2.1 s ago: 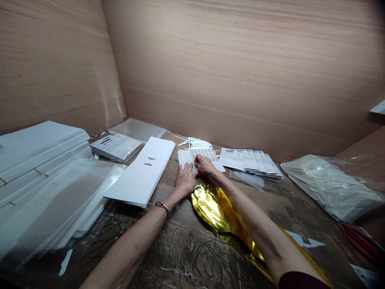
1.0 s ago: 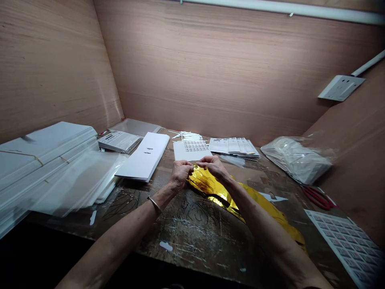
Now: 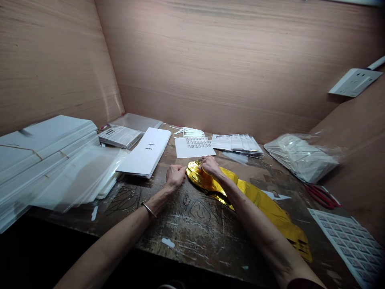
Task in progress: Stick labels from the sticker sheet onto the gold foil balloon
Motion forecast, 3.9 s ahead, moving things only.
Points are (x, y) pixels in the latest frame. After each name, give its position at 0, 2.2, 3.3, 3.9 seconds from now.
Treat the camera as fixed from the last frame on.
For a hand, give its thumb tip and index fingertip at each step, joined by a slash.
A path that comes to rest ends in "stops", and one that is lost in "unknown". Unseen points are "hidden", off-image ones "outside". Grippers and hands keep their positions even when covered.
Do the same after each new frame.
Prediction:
white sticker sheet: (195, 147) (195, 147) (186, 152) (186, 153)
left hand: (186, 167)/(186, 175) (187, 156)/(185, 161) (203, 154)/(202, 155) (204, 157)/(206, 156)
right hand: (200, 167)/(198, 167) (247, 177)/(247, 184) (211, 149)/(208, 149) (205, 151)/(203, 153)

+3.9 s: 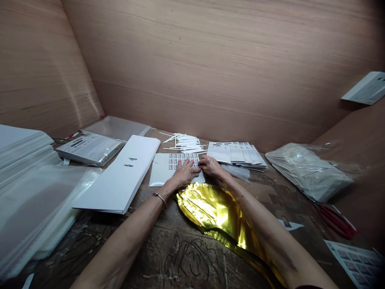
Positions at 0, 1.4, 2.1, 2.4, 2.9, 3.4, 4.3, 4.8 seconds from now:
gold foil balloon: (232, 220) (232, 220) (232, 220) (232, 220) (232, 220) (232, 220) (273, 271) (278, 276)
small printed label: hidden (197, 181) (191, 187) (190, 185) (190, 185) (190, 185) hidden hidden
left hand: (199, 174)/(201, 172) (199, 184)/(196, 188) (178, 185)/(178, 194) (175, 192)/(173, 203) (182, 202)/(181, 208) (193, 218)/(190, 217) (188, 182)/(187, 183) (192, 189)/(189, 191)
right hand: (201, 165)/(198, 167) (200, 178)/(203, 176) (196, 188)/(196, 189) (195, 192)/(193, 192) (195, 192)/(193, 191) (193, 192)/(199, 183) (193, 199)/(194, 198) (203, 191)/(206, 199)

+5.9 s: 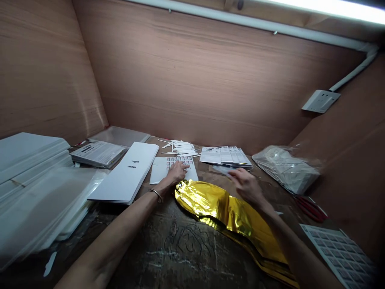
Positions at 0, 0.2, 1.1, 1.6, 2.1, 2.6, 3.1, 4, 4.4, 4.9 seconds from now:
small printed label: hidden hidden hidden hidden (195, 161) (192, 178) (186, 183) stops
left hand: (186, 171)/(188, 168) (187, 173)/(191, 171) (186, 175)/(191, 171) (185, 174)/(191, 170) (188, 163)/(188, 163) (189, 182)/(188, 184) (180, 178)/(181, 186) (181, 194)/(182, 199) (190, 206)/(187, 205) (178, 186)/(175, 185)
right hand: (230, 176)/(227, 175) (197, 166)/(194, 166) (190, 166)/(189, 166) (189, 166)/(187, 164) (196, 159)/(199, 160) (194, 175)/(194, 177) (189, 182)/(192, 186) (189, 188)/(189, 188) (189, 188)/(195, 179) (189, 187)/(195, 180)

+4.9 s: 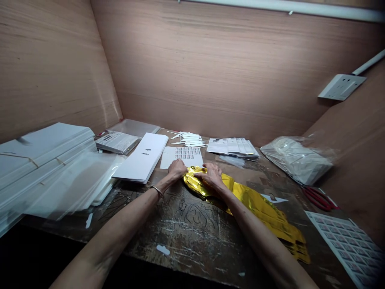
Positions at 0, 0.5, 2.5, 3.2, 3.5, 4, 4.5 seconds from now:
left hand: (186, 171)/(184, 170) (192, 161)/(190, 166) (188, 159)/(189, 160) (187, 163)/(192, 160) stops
right hand: (197, 172)/(202, 167) (199, 174)/(198, 175) (287, 185)/(283, 181) (195, 155)/(193, 157) (196, 156)/(194, 157) (195, 156)/(193, 156) (193, 155)/(194, 155)

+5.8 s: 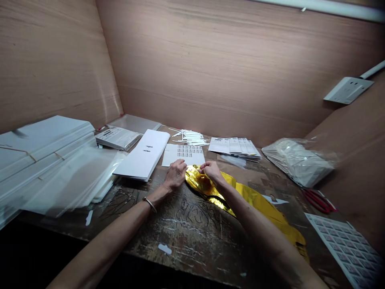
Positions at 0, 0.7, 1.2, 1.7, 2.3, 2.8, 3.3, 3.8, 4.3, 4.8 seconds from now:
gold foil balloon: (242, 201) (242, 201) (242, 201) (244, 200) (246, 194) (251, 197) (222, 182) hidden hidden hidden
left hand: (186, 167)/(187, 172) (198, 186)/(201, 181) (190, 170)/(187, 169) (193, 160)/(191, 165) (192, 159)/(188, 163) (242, 194)/(237, 186) (220, 173)/(218, 177) (190, 163)/(187, 165) (192, 161)/(193, 158) (192, 161)/(194, 157)
right hand: (200, 171)/(200, 169) (201, 172)/(200, 172) (198, 173)/(201, 174) (199, 173)/(200, 177) (255, 187)/(256, 194) (290, 214)/(291, 222) (231, 179)/(233, 186) unknown

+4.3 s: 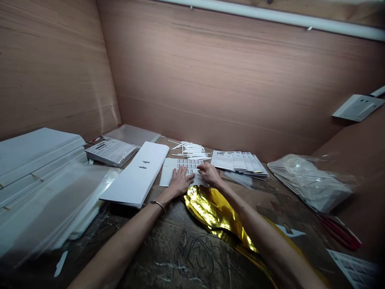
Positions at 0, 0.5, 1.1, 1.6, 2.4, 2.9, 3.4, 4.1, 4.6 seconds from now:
small printed label: hidden hidden hidden hidden hidden hidden (198, 162) (198, 189) (197, 187)
left hand: (193, 180)/(194, 176) (193, 180)/(195, 174) (193, 180)/(194, 175) (193, 180)/(195, 175) (193, 180)/(195, 173) (193, 180)/(195, 174) (190, 176)/(191, 172) (184, 188)/(182, 198) (199, 209)/(198, 207)
right hand: (199, 170)/(197, 169) (195, 170)/(191, 171) (192, 170)/(193, 171) (192, 170)/(191, 167) (192, 170)/(192, 169) (193, 169)/(192, 168) (199, 163)/(201, 162) (202, 194)/(202, 191) (203, 193)/(201, 192)

